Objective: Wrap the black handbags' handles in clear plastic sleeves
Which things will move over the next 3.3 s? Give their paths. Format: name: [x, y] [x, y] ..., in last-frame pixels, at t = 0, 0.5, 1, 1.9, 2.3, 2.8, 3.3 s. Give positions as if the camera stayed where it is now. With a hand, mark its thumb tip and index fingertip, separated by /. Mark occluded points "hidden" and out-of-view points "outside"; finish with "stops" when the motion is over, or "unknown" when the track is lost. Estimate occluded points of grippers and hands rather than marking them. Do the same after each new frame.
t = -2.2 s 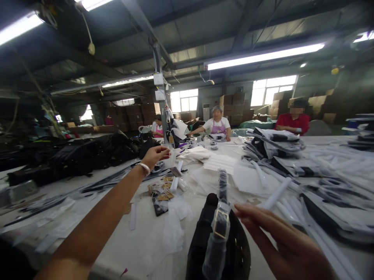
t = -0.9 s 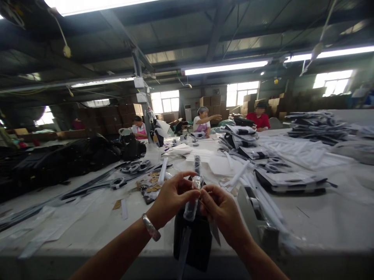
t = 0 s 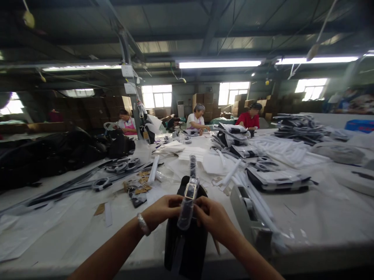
black handbag with plastic-wrapped handle: [187, 232] [186, 224] [186, 224] [186, 224] [186, 224] [189, 227] [193, 232]
paper hang tags on a string: [215, 243] [198, 244] [193, 243] [185, 237] [182, 234] outside [171, 259]
left hand: [189, 212]/[193, 206] [167, 208]/[170, 200] [184, 229]/[182, 207] [186, 231]/[196, 211] [177, 236]/[172, 217] [155, 275]/[149, 260] [173, 259]/[154, 231]
right hand: [193, 206]/[192, 211] [199, 231]/[196, 219] [199, 245]/[188, 235] [191, 227]/[185, 225] [195, 217]/[197, 214] [185, 209]/[184, 212] [209, 217]/[205, 217]

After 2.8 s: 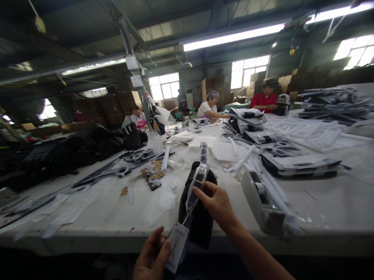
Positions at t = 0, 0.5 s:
paper hang tags on a string: [176, 247] [183, 230]
left hand: [170, 240]/[165, 229] [185, 230]/[168, 207]
right hand: [193, 189]/[192, 192] [217, 197]/[213, 197]

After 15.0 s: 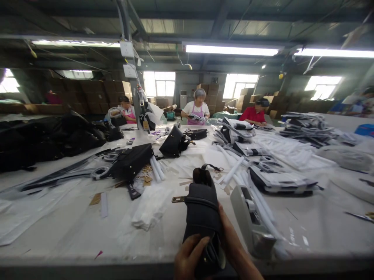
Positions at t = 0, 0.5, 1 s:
left hand: [209, 265]/[206, 237] [185, 225]/[193, 227] [196, 194]/[204, 200]

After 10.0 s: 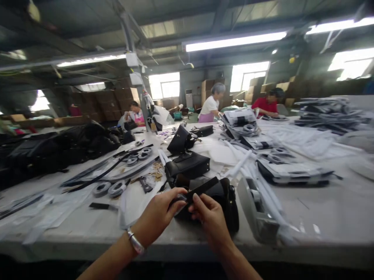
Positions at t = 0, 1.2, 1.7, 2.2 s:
black handbag with gold buckle: [213, 206] [197, 207] [194, 204] [191, 202]
black strap in clear plastic sleeve: [190, 197] [228, 183] [229, 185] [235, 188]
left hand: [183, 204]/[187, 195] [228, 186]/[228, 180] [227, 188]/[227, 184] [234, 189]/[234, 187]
right hand: [196, 195]/[192, 196] [232, 193]/[231, 184] [231, 195]/[231, 187] [232, 196]/[233, 188]

